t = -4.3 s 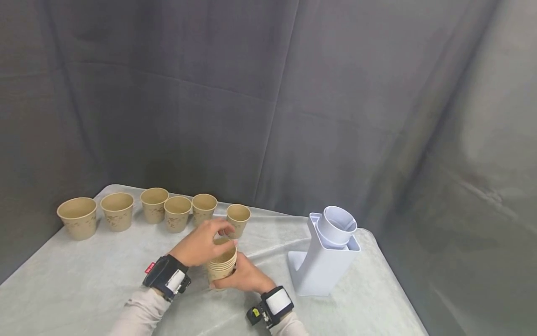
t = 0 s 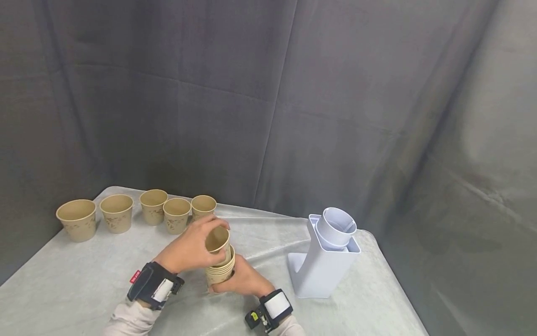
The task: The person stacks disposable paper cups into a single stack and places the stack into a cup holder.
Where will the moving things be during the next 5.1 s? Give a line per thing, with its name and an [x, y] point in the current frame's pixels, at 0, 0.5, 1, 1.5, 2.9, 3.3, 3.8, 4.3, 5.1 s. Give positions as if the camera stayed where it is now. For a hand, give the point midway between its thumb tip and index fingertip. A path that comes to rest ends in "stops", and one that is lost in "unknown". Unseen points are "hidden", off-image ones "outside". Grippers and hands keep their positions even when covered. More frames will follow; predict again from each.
brown paper cup: [218, 245] [222, 246] [224, 254] [226, 257] hidden hidden hidden hidden hidden
brown paper cup: [78, 220] [78, 220] [78, 220] [78, 220] [78, 220] [83, 221] [77, 221] [72, 224] [96, 207]
left hand: [231, 237] [234, 237] [236, 248] [237, 250] [109, 199] [100, 208] [87, 210] [83, 214] [109, 198]

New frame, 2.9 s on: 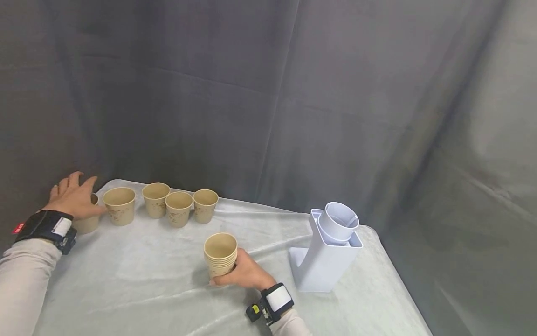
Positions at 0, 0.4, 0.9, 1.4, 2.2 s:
brown paper cup: [86, 218] [86, 213] [80, 213] [75, 216] [99, 199]
left hand: [111, 192] [103, 201] [90, 203] [86, 207] [112, 191]

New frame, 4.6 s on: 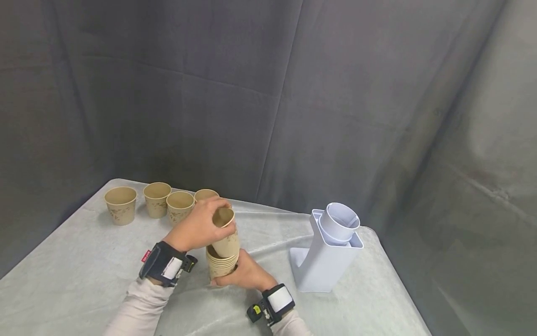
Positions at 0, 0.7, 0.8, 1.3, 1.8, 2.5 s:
brown paper cup: [224, 231] [229, 238] [230, 238] [233, 245] [233, 245] hidden
left hand: [237, 215] [239, 233] [240, 235] [240, 240] [241, 241] [211, 207]

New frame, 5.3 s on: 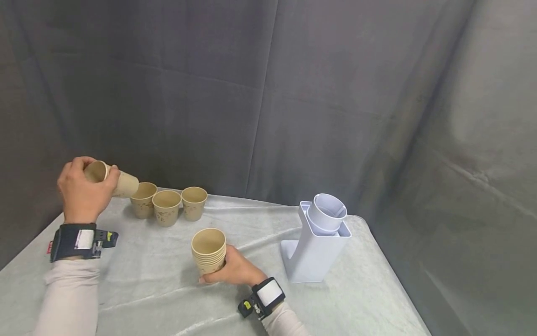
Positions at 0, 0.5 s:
brown paper cup: [112, 180] [145, 178]
left hand: [115, 166] [146, 165]

